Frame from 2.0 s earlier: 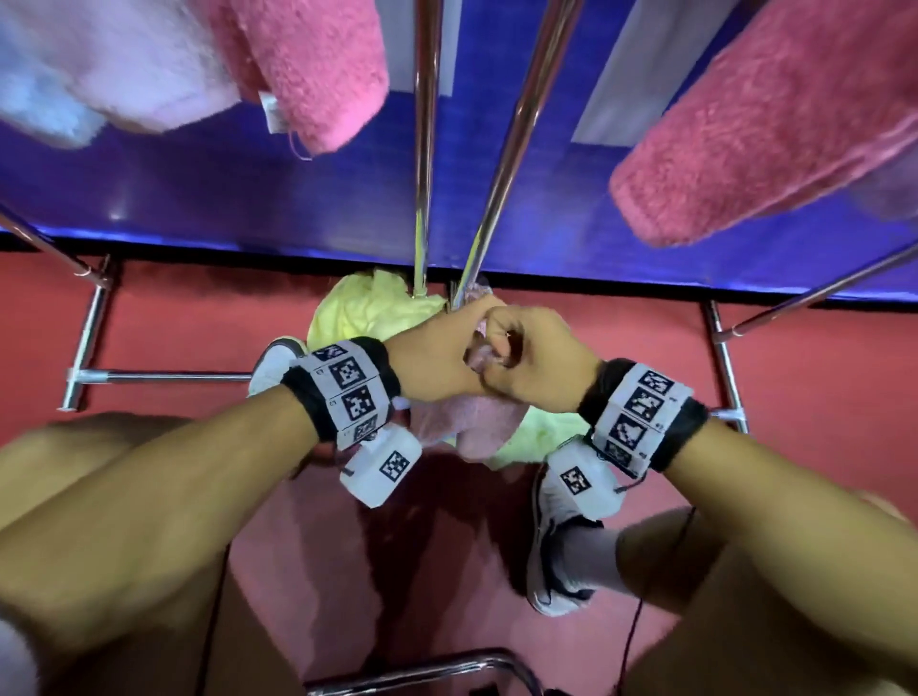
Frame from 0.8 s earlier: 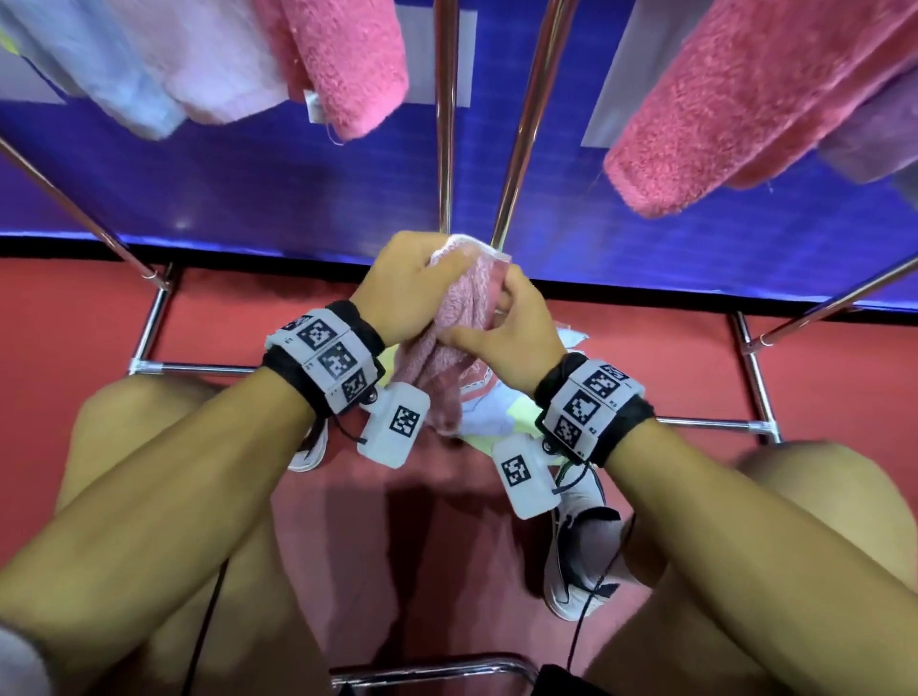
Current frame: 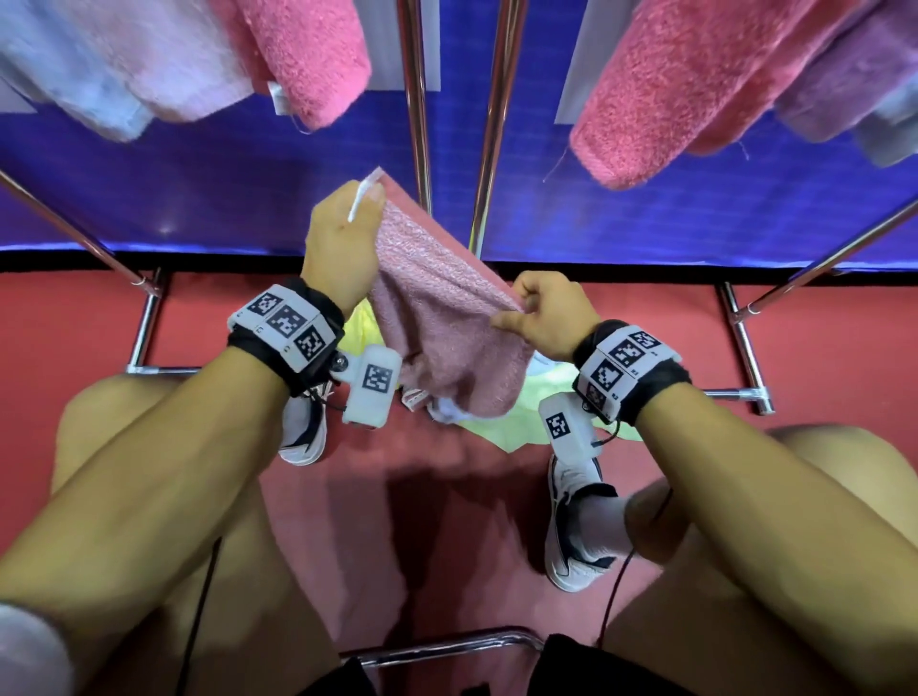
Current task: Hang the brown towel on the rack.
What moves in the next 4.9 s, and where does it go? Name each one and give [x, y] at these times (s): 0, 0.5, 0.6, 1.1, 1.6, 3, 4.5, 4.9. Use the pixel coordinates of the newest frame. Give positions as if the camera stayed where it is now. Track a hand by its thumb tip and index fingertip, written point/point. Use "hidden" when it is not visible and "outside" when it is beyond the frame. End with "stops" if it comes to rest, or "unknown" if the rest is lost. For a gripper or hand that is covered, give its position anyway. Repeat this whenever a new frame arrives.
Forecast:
pinkish-brown towel: [442, 313] [437, 291] [442, 282] [466, 307] [461, 315] [448, 293] [296, 61] hidden
left hand: [378, 183]/[377, 225] [318, 187]/[328, 218] [309, 182]/[318, 213] [457, 241]/[434, 280] [471, 227]/[475, 253] [421, 207]/[430, 210] unknown
right hand: [491, 322]/[522, 317] [556, 290]/[594, 301] [569, 270]/[607, 285] [508, 272]/[524, 244] [474, 256]/[475, 254] [487, 290]/[513, 304] unknown

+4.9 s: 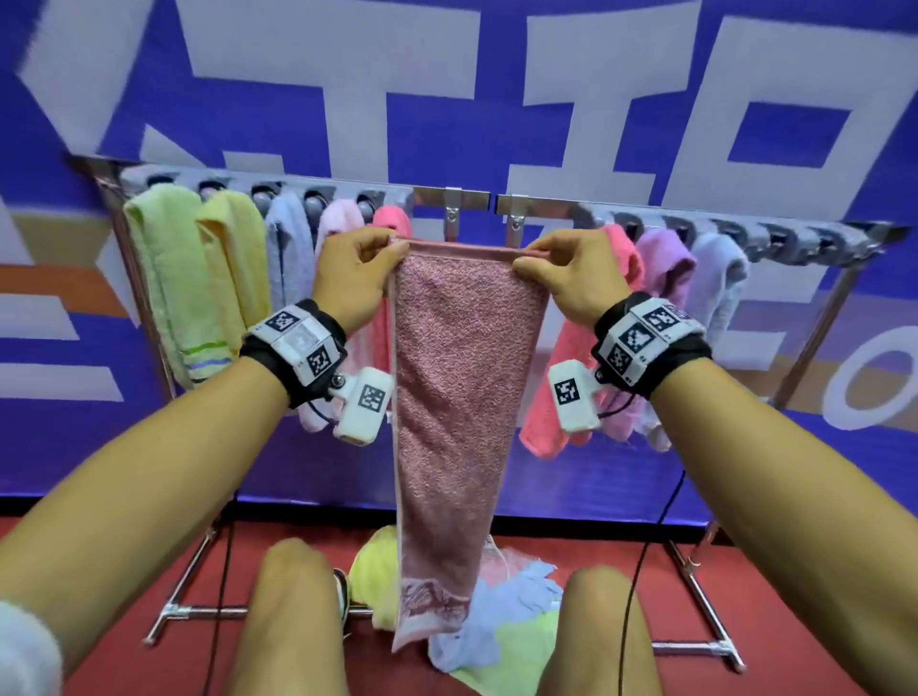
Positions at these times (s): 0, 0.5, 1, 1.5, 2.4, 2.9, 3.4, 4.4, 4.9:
pinkish-brown towel: [453, 423] [462, 402] [453, 431] [447, 454] [453, 440] [451, 430] [483, 413] [572, 363] [646, 392]
left hand: [406, 243]/[416, 249] [411, 216]/[416, 222] [424, 250]/[420, 257] [457, 249]/[468, 258] [473, 269]/[481, 255] [462, 255]/[480, 242] [504, 229]/[509, 214] [619, 289]/[627, 307] [704, 292]/[709, 309]
right hand: [512, 261]/[517, 258] [518, 222]/[532, 226] [520, 257]/[517, 242] [481, 269]/[466, 263] [469, 257]/[490, 257] [483, 254]/[489, 258] [507, 221]/[514, 231] [757, 293]/[770, 321] [688, 264]/[671, 278]

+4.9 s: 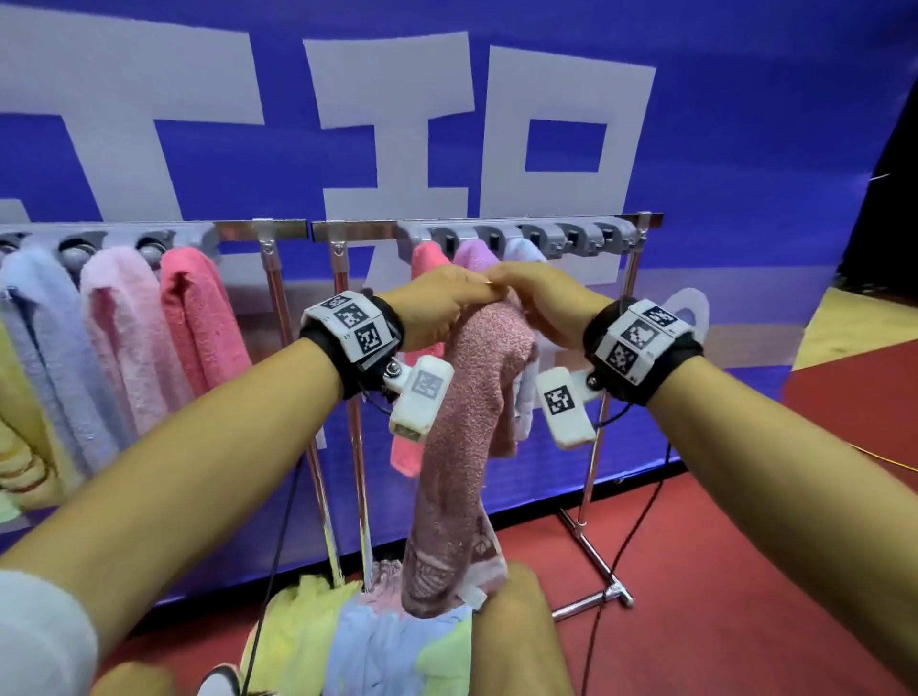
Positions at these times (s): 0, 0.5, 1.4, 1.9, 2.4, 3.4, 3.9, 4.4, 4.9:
pinkish-brown towel: [470, 402] [494, 335] [608, 338] [587, 317] [580, 299] [579, 330] [567, 330] [568, 353] [568, 353]
left hand: [500, 299]/[506, 315] [499, 288]/[518, 294] [604, 263]/[599, 260] [599, 261]/[580, 233] [557, 250]/[555, 249] [556, 272]/[563, 248] [573, 276]/[572, 240] [529, 250]/[515, 211] [420, 279]/[391, 233]
right hand: [480, 277]/[471, 290] [546, 257]/[554, 265] [616, 236]/[618, 244] [587, 230]/[578, 239] [583, 215]/[582, 227] [587, 267]/[576, 259] [580, 273]/[576, 252] [538, 242]/[531, 197] [420, 279]/[403, 227]

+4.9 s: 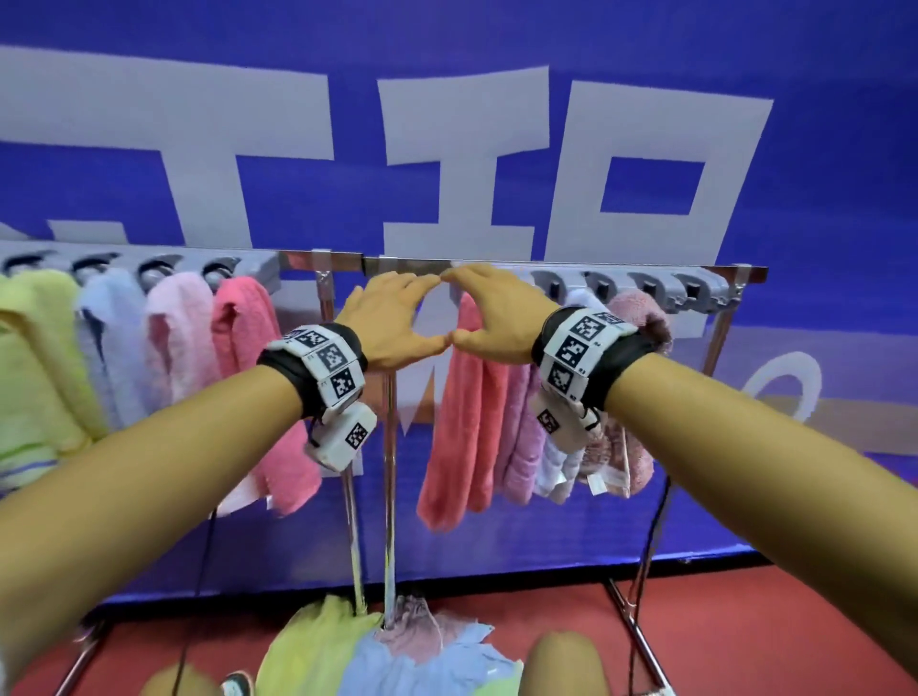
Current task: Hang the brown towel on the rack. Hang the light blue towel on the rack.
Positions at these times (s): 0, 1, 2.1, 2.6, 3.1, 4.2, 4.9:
light blue towel: [423, 669] [423, 669] outside outside outside [356, 614] outside
left hand: [456, 333]/[436, 278] [347, 553]/[343, 499] [343, 600]/[337, 579] [345, 607]/[341, 586] [341, 640]/[368, 593] [314, 523]/[326, 519] [356, 575]/[363, 583]
right hand: [455, 335]/[445, 276] [367, 551]/[369, 502] [368, 692]/outside outside [342, 642]/[339, 638] [356, 607]/[373, 606] [342, 570]/[364, 564]

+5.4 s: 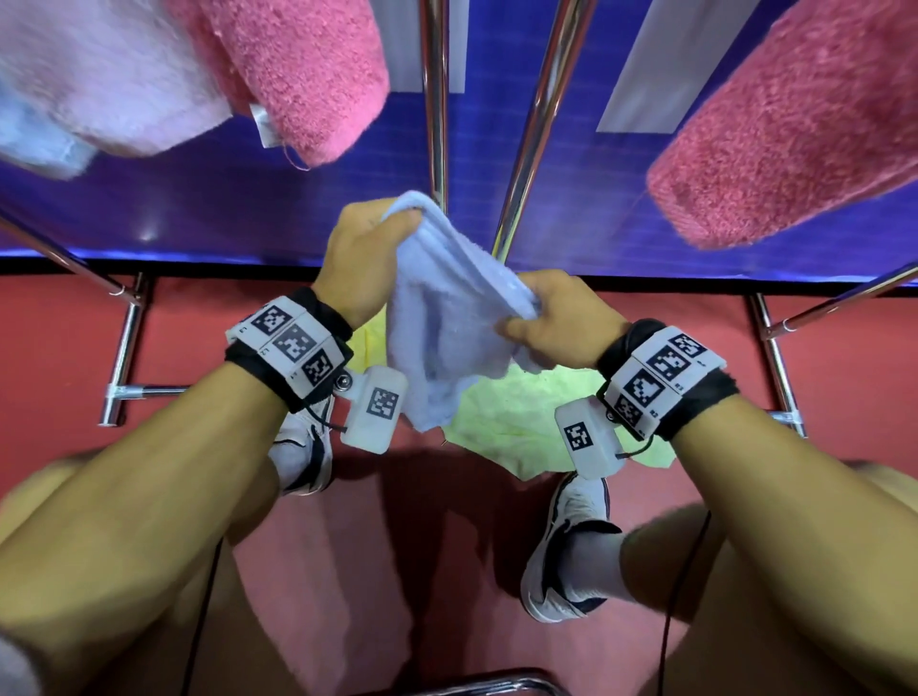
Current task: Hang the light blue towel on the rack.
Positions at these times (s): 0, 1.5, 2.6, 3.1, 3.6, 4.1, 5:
light blue towel: [448, 309] [474, 346] [471, 339] [467, 334] [459, 340] stops
left hand: [415, 220]/[432, 235] [459, 252]/[474, 254] [414, 248]/[399, 244] [461, 286]/[490, 237] [460, 272]/[480, 247] [464, 266]/[476, 237] [477, 266]/[484, 248]
right hand: [502, 325]/[513, 323] [492, 310]/[503, 275] [527, 326]/[554, 310] [501, 277]/[504, 257] [490, 282]/[482, 277] [465, 273]/[500, 281] [484, 257]/[506, 272]

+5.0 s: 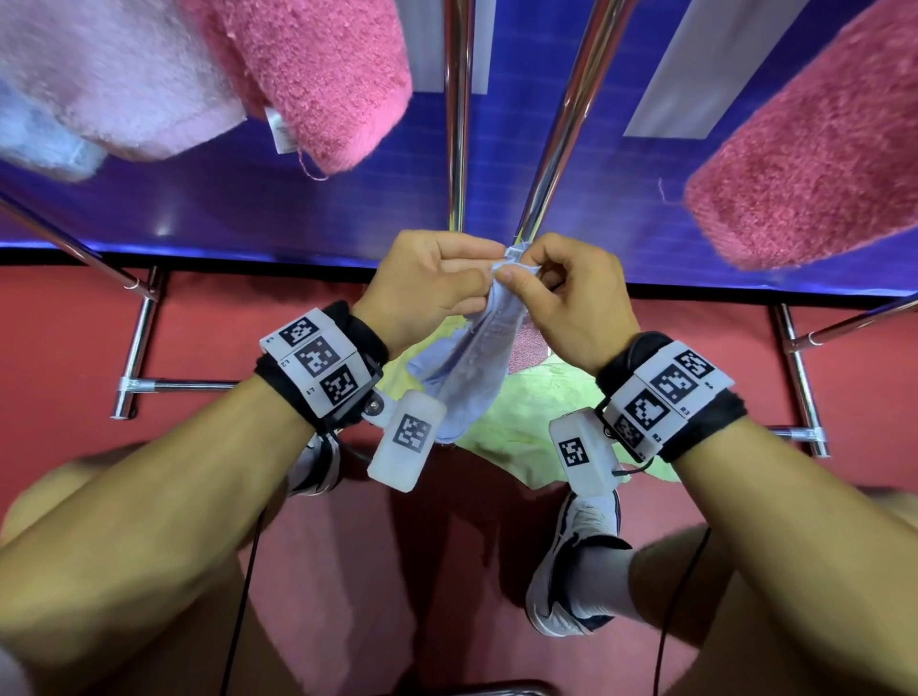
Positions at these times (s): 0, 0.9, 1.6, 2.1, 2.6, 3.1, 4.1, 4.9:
light blue towel: [476, 356] [474, 329] [484, 319] [484, 318] [484, 346] [475, 335] [477, 350] [466, 340]
left hand: [495, 277]/[503, 259] [440, 246]/[442, 227] [413, 232]/[412, 218] [427, 229]/[425, 217] [504, 253]/[499, 239] [482, 232]/[484, 221] [506, 277]/[514, 238] [446, 243]/[453, 219]
right hand: [502, 268]/[525, 284] [529, 306]/[555, 327] [561, 270]/[591, 234] [577, 255]/[591, 267] [539, 254]/[535, 246] [509, 244]/[514, 245] [500, 256]/[522, 252] [507, 256]/[525, 257]

